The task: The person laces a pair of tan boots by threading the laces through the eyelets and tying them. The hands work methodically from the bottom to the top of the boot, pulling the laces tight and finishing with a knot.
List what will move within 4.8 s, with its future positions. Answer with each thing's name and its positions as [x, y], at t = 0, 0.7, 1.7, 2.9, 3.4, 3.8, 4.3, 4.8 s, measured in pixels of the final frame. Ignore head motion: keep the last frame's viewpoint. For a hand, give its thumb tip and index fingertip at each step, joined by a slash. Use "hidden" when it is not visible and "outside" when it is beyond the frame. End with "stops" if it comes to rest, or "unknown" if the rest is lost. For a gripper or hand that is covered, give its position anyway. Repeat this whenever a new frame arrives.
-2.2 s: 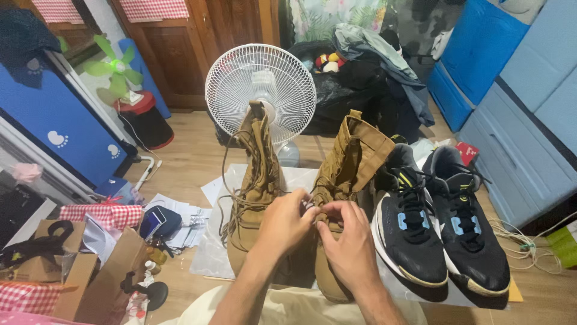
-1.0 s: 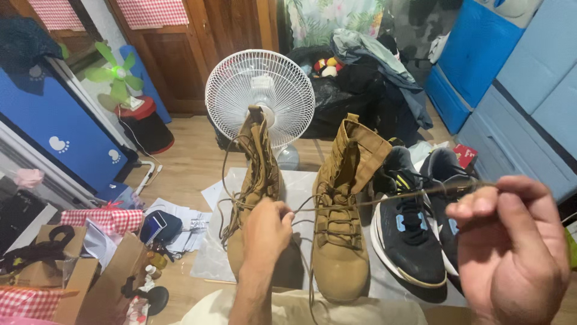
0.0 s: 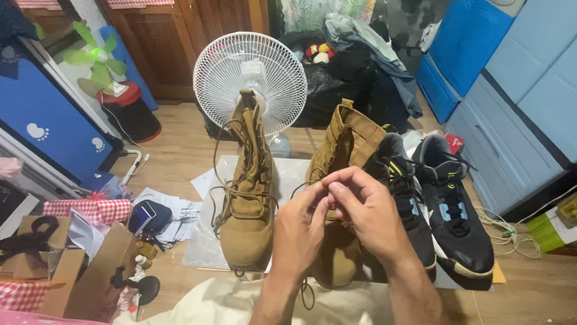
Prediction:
left hand: [326, 201]/[329, 181] [325, 202]/[330, 190] [326, 182]/[322, 182] [328, 179]/[327, 176] stops
right hand: [337, 186]/[328, 183] [334, 192]/[332, 189] [342, 181]/[351, 172] [341, 179]/[350, 170] [341, 180]/[350, 169] [345, 180]/[352, 168] stops

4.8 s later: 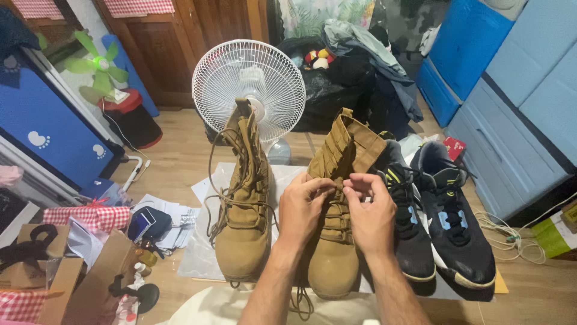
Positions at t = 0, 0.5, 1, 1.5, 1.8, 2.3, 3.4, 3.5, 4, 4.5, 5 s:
brown bootlace: [337, 202] [339, 197] [356, 185] [355, 181] [353, 183] [402, 149] [405, 161] [404, 156] [409, 147] [340, 195] [330, 199]
left hand: [329, 191]/[332, 182] [338, 193]/[332, 176] [344, 193]/[340, 184] [361, 161]/[368, 158] [350, 173]/[355, 151] [355, 185]/[355, 177] [342, 198]/[335, 166] [341, 202]/[337, 173] [319, 205]/[323, 170] [330, 202]/[320, 165] [306, 184]/[303, 175]
right hand: [347, 189]/[353, 178] [345, 186]/[349, 176] [402, 159]/[409, 141] [357, 182]/[347, 171] [365, 173]/[355, 170] [491, 110]/[480, 98] [425, 133]/[406, 139] [426, 125]/[409, 129] [448, 119]/[434, 120] [344, 172]/[339, 171] [346, 187]/[343, 183]

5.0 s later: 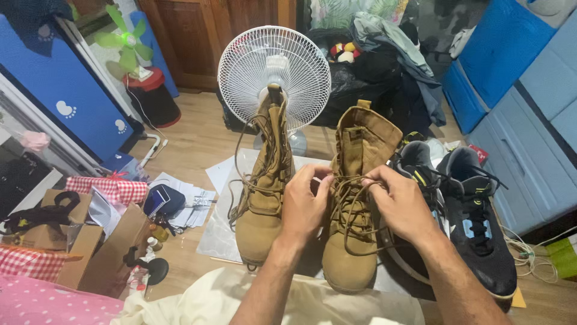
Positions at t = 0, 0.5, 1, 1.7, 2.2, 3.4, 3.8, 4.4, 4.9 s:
brown bootlace: [353, 194] [355, 186] [354, 197] [346, 199] [349, 204] [348, 201] [363, 193] [364, 194] [398, 169]
left hand: [331, 177]/[329, 168] [342, 191]/[344, 163] [333, 195]/[325, 188] [276, 223]/[274, 218] [251, 237]/[243, 230] [287, 231]/[279, 229] [356, 201]/[360, 183] [347, 186]/[362, 169] [364, 192]/[367, 178]
right hand: [371, 184]/[367, 180] [372, 177]/[364, 171] [374, 182]/[367, 172] [371, 182]/[374, 179] [369, 184]/[368, 183] [373, 181]/[368, 182] [372, 182]/[373, 179] [369, 181]/[364, 184] [454, 137]/[430, 146]

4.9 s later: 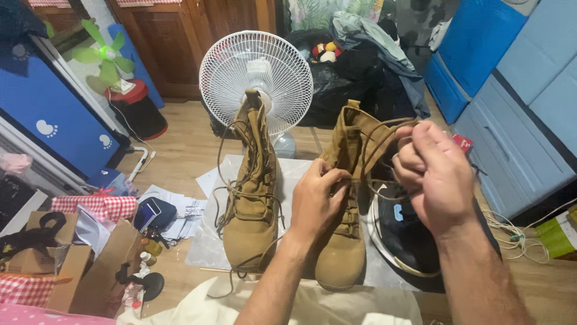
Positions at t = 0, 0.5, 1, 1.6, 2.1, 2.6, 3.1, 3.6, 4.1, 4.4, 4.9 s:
brown bootlace: [374, 162] [359, 178] [366, 187] [374, 175] [380, 202] [380, 200] [370, 200] [352, 200] [350, 200] stops
left hand: [346, 188]/[347, 174] [332, 184]/[336, 168] [365, 187]/[363, 161] [339, 175]/[338, 171] [378, 195]/[392, 174] [371, 206]/[383, 191] [355, 171]/[346, 171] [336, 173]/[335, 170] [335, 174]/[336, 173] stops
right hand: [424, 127]/[402, 138] [381, 159]/[371, 155] [385, 183]/[366, 178] [459, 180]/[439, 168] [401, 175]/[375, 173] [396, 183]/[387, 176] [383, 173]/[381, 164] [360, 189]/[359, 188] [360, 191]/[361, 194] [361, 188]/[361, 191] [352, 185]/[357, 188]

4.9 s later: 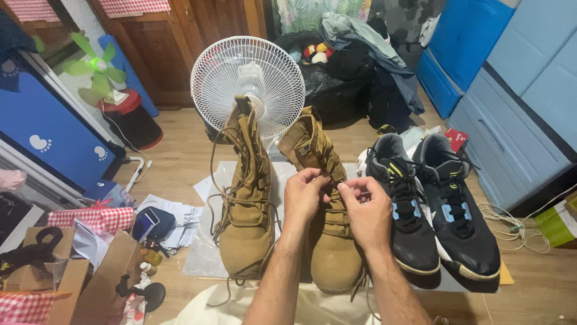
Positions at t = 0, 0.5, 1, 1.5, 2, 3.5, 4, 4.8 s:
brown bootlace: [338, 200] [337, 201] [337, 200] [336, 200] [335, 196] [391, 178] [357, 192] [410, 198]
left hand: [326, 176]/[328, 176] [326, 177]/[328, 177] [325, 177]/[326, 175] [326, 177]/[326, 176] [325, 175]/[327, 177] [363, 178]/[363, 173] [336, 181]/[365, 175] [364, 167]/[371, 160]
right hand: [342, 185]/[347, 188] [344, 183]/[349, 187] [345, 184]/[349, 188] [341, 182]/[344, 185] [333, 181]/[340, 172] [547, 120]/[521, 129] [347, 186]/[339, 172] [457, 178]/[439, 199]

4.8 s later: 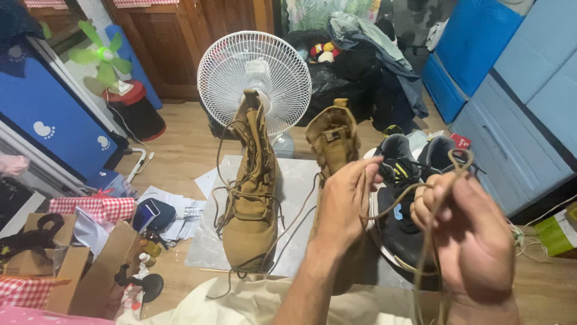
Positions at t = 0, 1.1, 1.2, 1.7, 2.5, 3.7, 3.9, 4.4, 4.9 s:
tan combat boot: [337, 194] [339, 198] [339, 199] [339, 202] [344, 200] [347, 201] [347, 202] stops
brown bootlace: [419, 199] [341, 196] [341, 196] [339, 196] [358, 192] [346, 196] [346, 197] [345, 194] [341, 195]
left hand: [374, 167]/[380, 160] [321, 175]/[321, 179] [319, 175]/[318, 181] [303, 172]/[306, 178] [327, 168]/[327, 156] [342, 167]/[346, 159] [341, 166]/[348, 155] [345, 160]/[342, 164] [340, 164]/[338, 167]
right hand: [468, 180]/[449, 201] [344, 192]/[365, 176] [339, 189]/[361, 176] [363, 178]/[364, 182] [390, 165]/[395, 158] [348, 179]/[354, 175] [349, 177]/[354, 176] [349, 174]/[366, 172] [348, 174]/[364, 176]

